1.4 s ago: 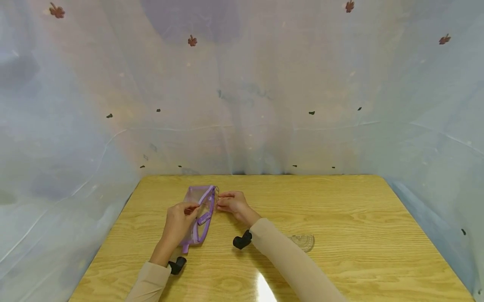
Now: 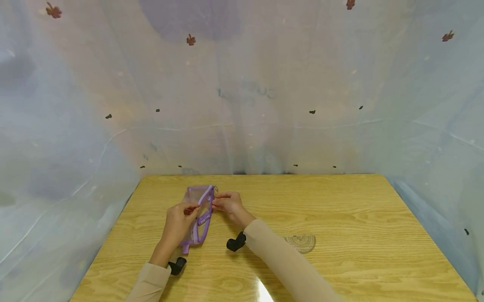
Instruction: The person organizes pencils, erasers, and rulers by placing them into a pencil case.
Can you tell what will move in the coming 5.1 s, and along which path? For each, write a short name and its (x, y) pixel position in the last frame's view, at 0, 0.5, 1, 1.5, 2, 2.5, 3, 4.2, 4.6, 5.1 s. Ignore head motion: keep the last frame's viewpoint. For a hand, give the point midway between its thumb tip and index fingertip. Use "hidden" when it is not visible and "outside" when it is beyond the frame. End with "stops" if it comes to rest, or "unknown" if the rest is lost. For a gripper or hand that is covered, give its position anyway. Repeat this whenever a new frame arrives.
right hand: (210, 200) (208, 201) (205, 202) (202, 203) (203, 203) (206, 202) (212, 201) (227, 202) (231, 205) (236, 212)

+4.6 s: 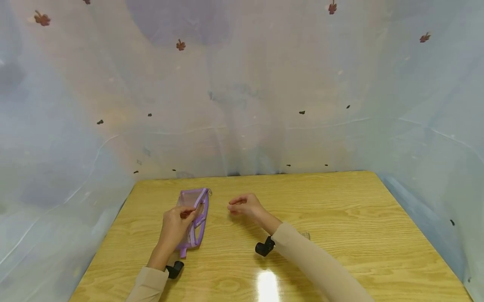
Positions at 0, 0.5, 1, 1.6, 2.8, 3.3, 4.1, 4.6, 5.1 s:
right hand: (226, 206) (230, 213) (237, 220) (246, 227) (272, 231) (283, 229) (294, 228) (296, 230) (297, 234)

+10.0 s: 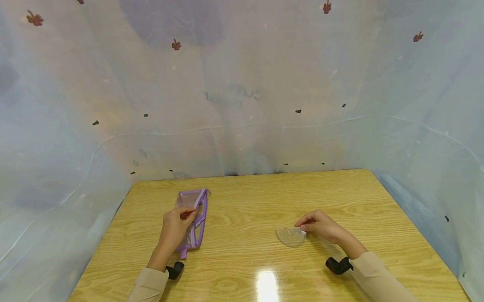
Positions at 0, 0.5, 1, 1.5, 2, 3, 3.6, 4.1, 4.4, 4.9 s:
clear plastic protractor: (291, 236) (286, 231) (278, 225) (271, 219) (265, 216) (255, 211) (248, 209) (244, 208) (241, 207) (235, 205)
right hand: (296, 227) (292, 224) (284, 218) (277, 214) (271, 211) (261, 206) (254, 205) (249, 203) (246, 202) (240, 201)

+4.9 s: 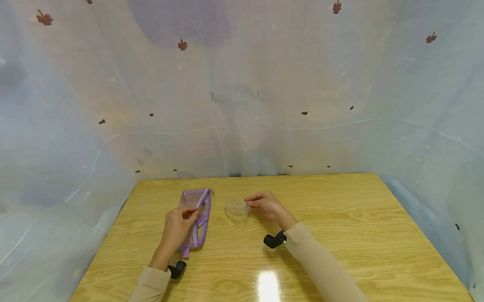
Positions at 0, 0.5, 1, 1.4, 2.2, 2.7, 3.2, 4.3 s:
clear plastic protractor: (238, 206) (228, 206) (224, 206) (219, 206) (212, 210) (209, 211) stops
right hand: (244, 202) (234, 202) (230, 202) (226, 202) (218, 204) (214, 206) stops

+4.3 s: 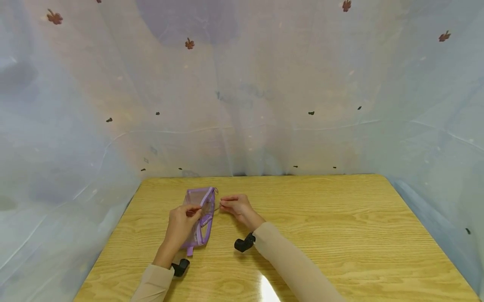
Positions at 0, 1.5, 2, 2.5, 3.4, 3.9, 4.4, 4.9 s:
left hand: (198, 211) (198, 210) (197, 210) (197, 210) (197, 210) (199, 211) (203, 210) (213, 200)
right hand: (218, 202) (209, 204) (208, 205) (207, 206) (207, 210) (212, 205) (224, 198) (243, 191)

